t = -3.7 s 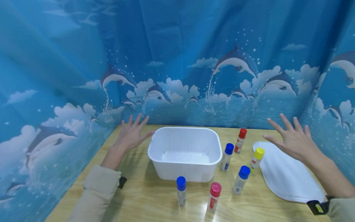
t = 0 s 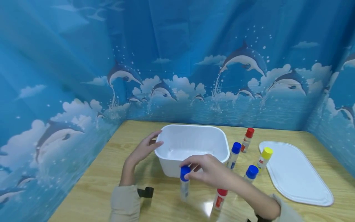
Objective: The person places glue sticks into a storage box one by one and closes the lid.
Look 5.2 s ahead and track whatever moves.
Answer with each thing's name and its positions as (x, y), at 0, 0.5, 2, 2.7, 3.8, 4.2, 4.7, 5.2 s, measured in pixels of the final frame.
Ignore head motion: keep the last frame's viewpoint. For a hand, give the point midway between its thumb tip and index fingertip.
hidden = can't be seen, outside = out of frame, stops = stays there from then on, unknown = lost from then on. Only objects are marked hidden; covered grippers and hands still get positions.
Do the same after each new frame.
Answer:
blue-capped glue stick: (185, 181) (179, 166) (173, 142) (169, 150) (166, 153) stops
right hand: (182, 172) (176, 152) (171, 130) (168, 144) (163, 150) (165, 148) (180, 141) (219, 164)

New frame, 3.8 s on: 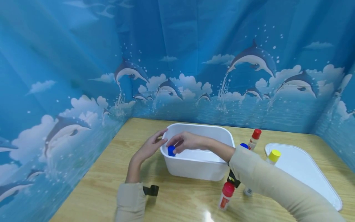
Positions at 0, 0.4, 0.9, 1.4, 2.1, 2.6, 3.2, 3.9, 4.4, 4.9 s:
red-capped glue stick: (226, 197) (226, 197) (226, 197) (226, 197) (226, 197) (225, 195) (222, 172) (209, 143) (195, 137) (189, 142)
right hand: (169, 149) (171, 147) (187, 141) (226, 166) (227, 187) (225, 185) (225, 159) (211, 128) (195, 123) (186, 131)

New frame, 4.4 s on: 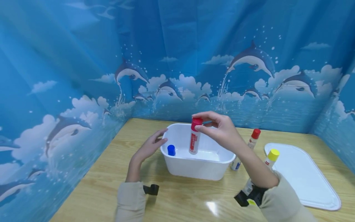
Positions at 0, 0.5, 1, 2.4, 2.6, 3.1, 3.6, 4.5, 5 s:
red-capped glue stick: (195, 136) (189, 142) (186, 146) (185, 152) stops
blue-capped glue stick: (250, 184) (250, 184) (250, 184) (250, 184) (250, 184) (250, 184) (250, 184) (258, 181) (261, 171)
right hand: (195, 123) (186, 130) (184, 138) (182, 150) (185, 147) (223, 140) (255, 161) (256, 171) (257, 159)

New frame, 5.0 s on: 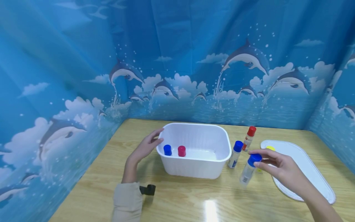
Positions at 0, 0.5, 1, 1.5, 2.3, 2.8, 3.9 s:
blue-capped glue stick: (250, 169) (250, 150) (238, 135) (218, 132) (200, 143) (196, 149) (196, 152)
right hand: (252, 157) (253, 137) (241, 120) (220, 117) (199, 131) (194, 142) (193, 152)

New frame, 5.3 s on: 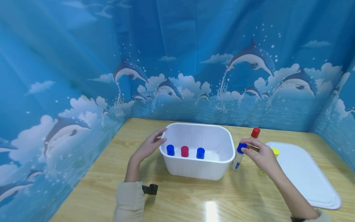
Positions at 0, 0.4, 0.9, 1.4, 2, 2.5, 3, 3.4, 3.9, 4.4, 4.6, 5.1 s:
blue-capped glue stick: (239, 157) (238, 156) (239, 156) (243, 150) (244, 132) (227, 133) (220, 145) (219, 150) (217, 152) stops
right hand: (241, 144) (242, 145) (241, 145) (246, 138) (248, 117) (230, 117) (221, 132) (218, 142) (216, 147) (214, 152) stops

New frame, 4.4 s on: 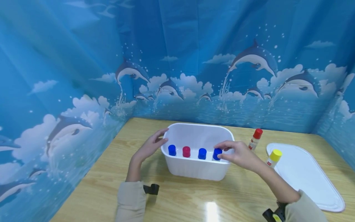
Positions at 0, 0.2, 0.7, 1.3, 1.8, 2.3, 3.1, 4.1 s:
yellow-capped glue stick: (273, 160) (273, 160) (273, 160) (273, 160) (273, 160) (274, 163) (271, 160) (251, 131)
right hand: (216, 152) (215, 154) (216, 154) (228, 144) (266, 144) (274, 153) (270, 147) (249, 117)

